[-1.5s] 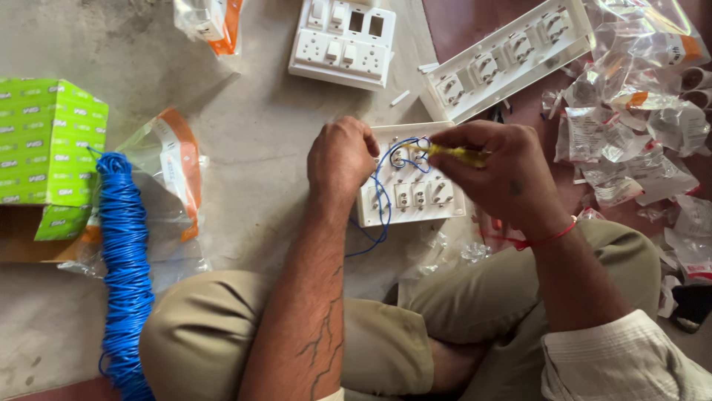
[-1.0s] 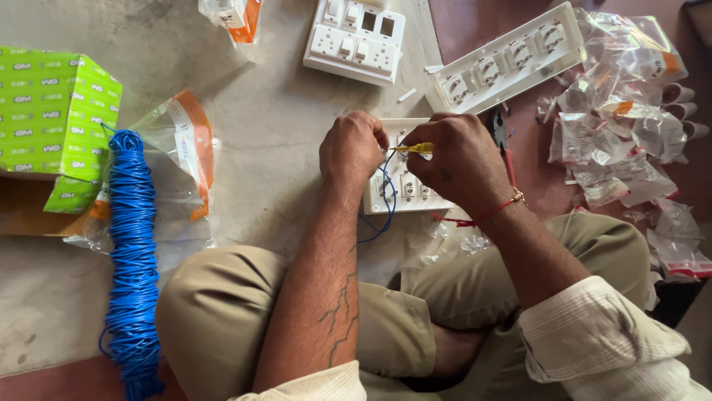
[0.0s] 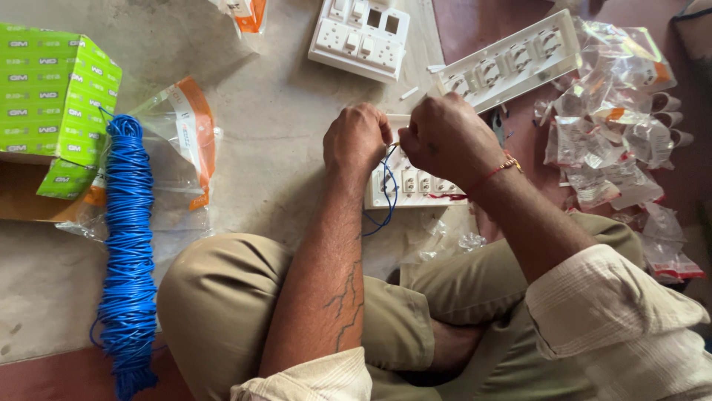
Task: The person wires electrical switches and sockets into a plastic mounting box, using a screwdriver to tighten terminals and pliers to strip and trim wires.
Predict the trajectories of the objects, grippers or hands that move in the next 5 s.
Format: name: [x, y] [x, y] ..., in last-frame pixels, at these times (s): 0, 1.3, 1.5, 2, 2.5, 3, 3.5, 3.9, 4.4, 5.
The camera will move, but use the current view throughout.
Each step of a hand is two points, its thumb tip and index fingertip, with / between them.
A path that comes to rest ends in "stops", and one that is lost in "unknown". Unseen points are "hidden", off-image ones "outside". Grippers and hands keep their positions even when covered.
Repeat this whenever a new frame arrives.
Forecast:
yellow screwdriver: hidden [446, 136] [442, 136] [462, 136] [426, 138] [423, 137] [421, 137] [420, 134] [410, 132] [429, 137]
length of blue wire: [394, 187] [400, 183] [407, 185] [408, 188] [411, 187] [415, 187] [416, 189] [418, 187] [415, 187] [408, 185]
left hand: [379, 138]/[389, 142] [396, 143]/[397, 142] [396, 142]/[388, 136] [387, 145]/[389, 140] [384, 145]/[395, 140] [389, 143]/[396, 138] [396, 132]/[392, 125] [383, 146]/[372, 138] [386, 146]/[371, 139] [379, 139]/[369, 131]
right hand: [405, 139]/[421, 140] [410, 126]/[413, 144] [412, 129]/[413, 137] [429, 137]/[428, 140] [419, 144]/[428, 150] [420, 142]/[429, 150] [419, 142]/[426, 149] [415, 139]/[424, 146] [409, 139]/[417, 144] [419, 150]/[426, 129]

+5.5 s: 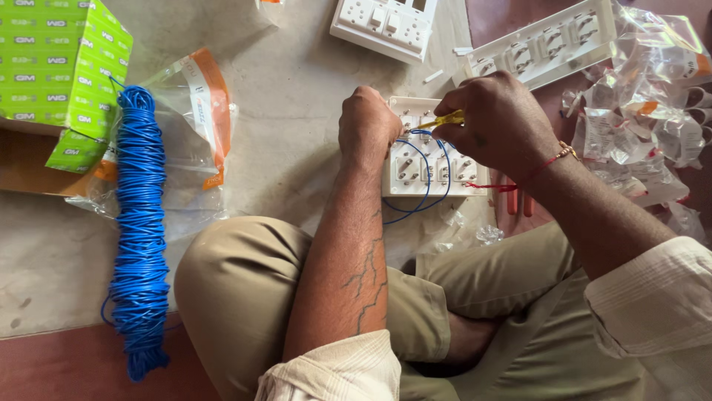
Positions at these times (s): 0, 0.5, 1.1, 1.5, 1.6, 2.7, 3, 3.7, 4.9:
yellow screwdriver: [447, 119] [423, 124] [422, 126] [421, 127] [421, 127] hidden hidden hidden [437, 120]
left hand: [395, 124]/[386, 110] [395, 127]/[387, 111] [390, 122]/[385, 111] [398, 126]/[390, 116] [400, 129]/[393, 117] [406, 130]/[394, 123] [405, 127]/[394, 121] [408, 131]/[393, 130] [411, 132]/[391, 125]
right hand: [439, 135]/[442, 117] [435, 117]/[428, 122] [423, 131]/[444, 112] [424, 128]/[437, 116] [425, 125]/[432, 113] [429, 122]/[447, 120] [432, 128]/[449, 124] [430, 134]/[441, 127] [437, 134]/[450, 123]

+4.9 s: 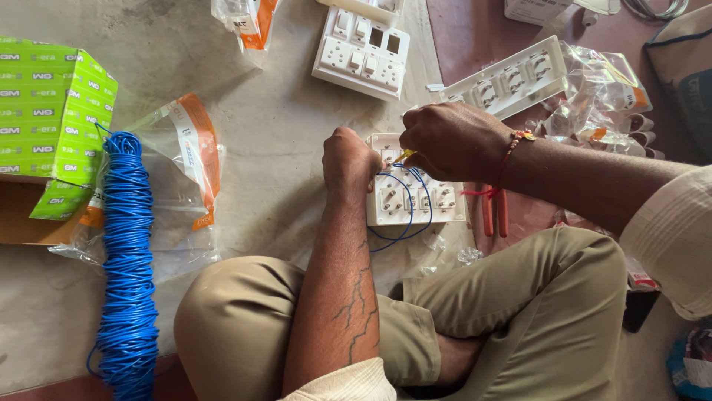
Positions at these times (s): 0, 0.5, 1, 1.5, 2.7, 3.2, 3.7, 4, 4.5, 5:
yellow screwdriver: [408, 154] [400, 159] hidden hidden hidden hidden hidden hidden hidden [395, 165]
left hand: [385, 163]/[365, 157] [383, 163]/[365, 155] [383, 159]/[364, 154] [376, 166]/[364, 159] [377, 162]/[359, 147] [377, 159]/[360, 147] [375, 161]/[360, 151] [369, 158]/[363, 152] [373, 163]/[362, 156] [379, 166]/[371, 161]
right hand: [409, 166]/[421, 156] [408, 159]/[418, 154] [408, 156]/[419, 142] [416, 162]/[423, 162] [417, 164]/[422, 161] [415, 160]/[424, 157] [409, 163]/[421, 158] [403, 152]/[411, 144] [416, 163]/[428, 157] [405, 159]/[420, 156]

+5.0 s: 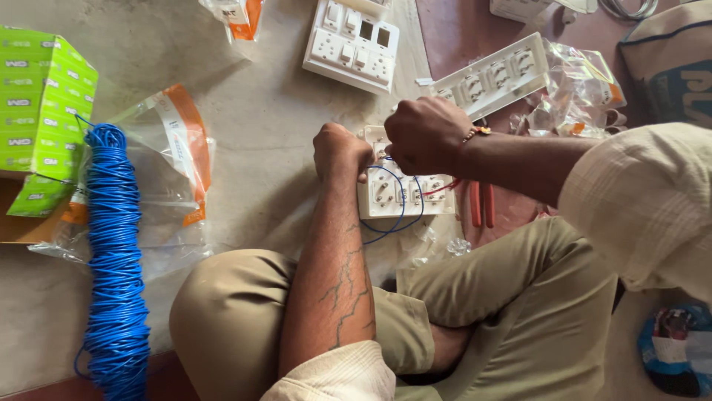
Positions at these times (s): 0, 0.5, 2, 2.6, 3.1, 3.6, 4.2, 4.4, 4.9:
yellow screwdriver: [389, 157] [470, 125] hidden hidden [479, 177] stops
red-handled pliers: [482, 193] [482, 193] [482, 193] [482, 193] [486, 161] [482, 153] [455, 194] [446, 186] [448, 170]
length of blue wire: [404, 196] [404, 196] [437, 203] [430, 196] [406, 198] [399, 193] [397, 131] [405, 136] [407, 145]
left hand: [374, 158]/[366, 154] [367, 154]/[358, 146] [347, 183]/[367, 172] [410, 216]/[380, 212] [391, 203]/[382, 200] [382, 197]/[377, 202] [372, 139]/[363, 152] [380, 143]/[369, 156] [385, 153]/[380, 157]
right hand: [400, 150]/[414, 147] [458, 132]/[459, 128] [409, 174]/[407, 182] [415, 172]/[405, 151] [461, 166]/[472, 154] [459, 168]/[470, 175] [437, 233]/[431, 231] [425, 215]/[424, 217] [431, 206]/[417, 206]

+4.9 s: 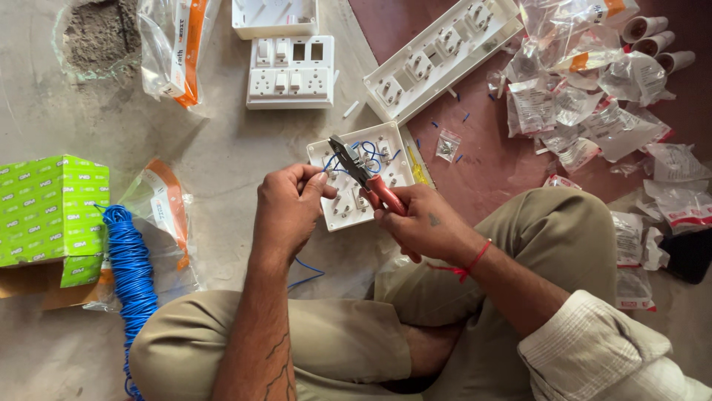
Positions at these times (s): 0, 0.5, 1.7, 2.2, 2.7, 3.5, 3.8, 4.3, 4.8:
red-handled pliers: [375, 184] [366, 194] [368, 193] [369, 195] [369, 198] [373, 184] [373, 182] [389, 184] [400, 169]
length of blue wire: [323, 172] [320, 171] [306, 152] [323, 167] [313, 179] [325, 160] [326, 157] [333, 168] [326, 170]
left hand: [322, 177]/[326, 179] [322, 169]/[325, 175] [309, 153]/[313, 159] [326, 164]/[328, 175] [314, 159]/[317, 170] [327, 157]/[328, 167] [326, 156]/[327, 166] [378, 192]/[334, 191] [344, 157]/[312, 192]
right hand: [383, 218]/[375, 218] [377, 225]/[377, 220] [367, 222]/[364, 225] [367, 220]/[373, 210] [370, 225]/[370, 227] [373, 212]/[374, 196] [372, 212]/[369, 187] [397, 208]/[389, 205] [391, 188]/[385, 205]

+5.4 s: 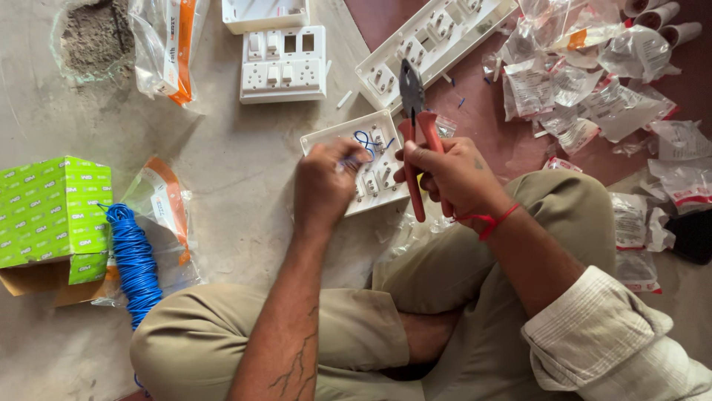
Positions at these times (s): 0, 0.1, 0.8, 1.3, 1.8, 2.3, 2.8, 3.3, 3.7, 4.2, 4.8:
red-handled pliers: [418, 126] [414, 133] [378, 156] [382, 157] [384, 160] [378, 163] [414, 149] [445, 127] [442, 135] [433, 138] [438, 134]
length of blue wire: [346, 163] [321, 150] [328, 141] [330, 143] [335, 147] [327, 151] [314, 147] [329, 123] [316, 140] [330, 144] [355, 143]
left hand: [369, 163]/[368, 155] [346, 139]/[342, 140] [343, 135]/[342, 132] [344, 136]/[345, 134] [379, 159]/[343, 165] [368, 152]/[322, 171] [329, 133]/[314, 165] [325, 122]/[320, 125] [325, 112]/[330, 119] [348, 122]/[353, 128] [349, 135]/[358, 134]
right hand: [409, 146]/[402, 159] [409, 158]/[407, 174] [385, 185]/[390, 190] [387, 182]/[393, 188] [386, 181]/[398, 187] [381, 191]/[396, 209] [399, 152]/[385, 170] [445, 155]/[475, 135] [440, 174]/[473, 136] [423, 163]/[449, 125] [427, 172]/[428, 164]

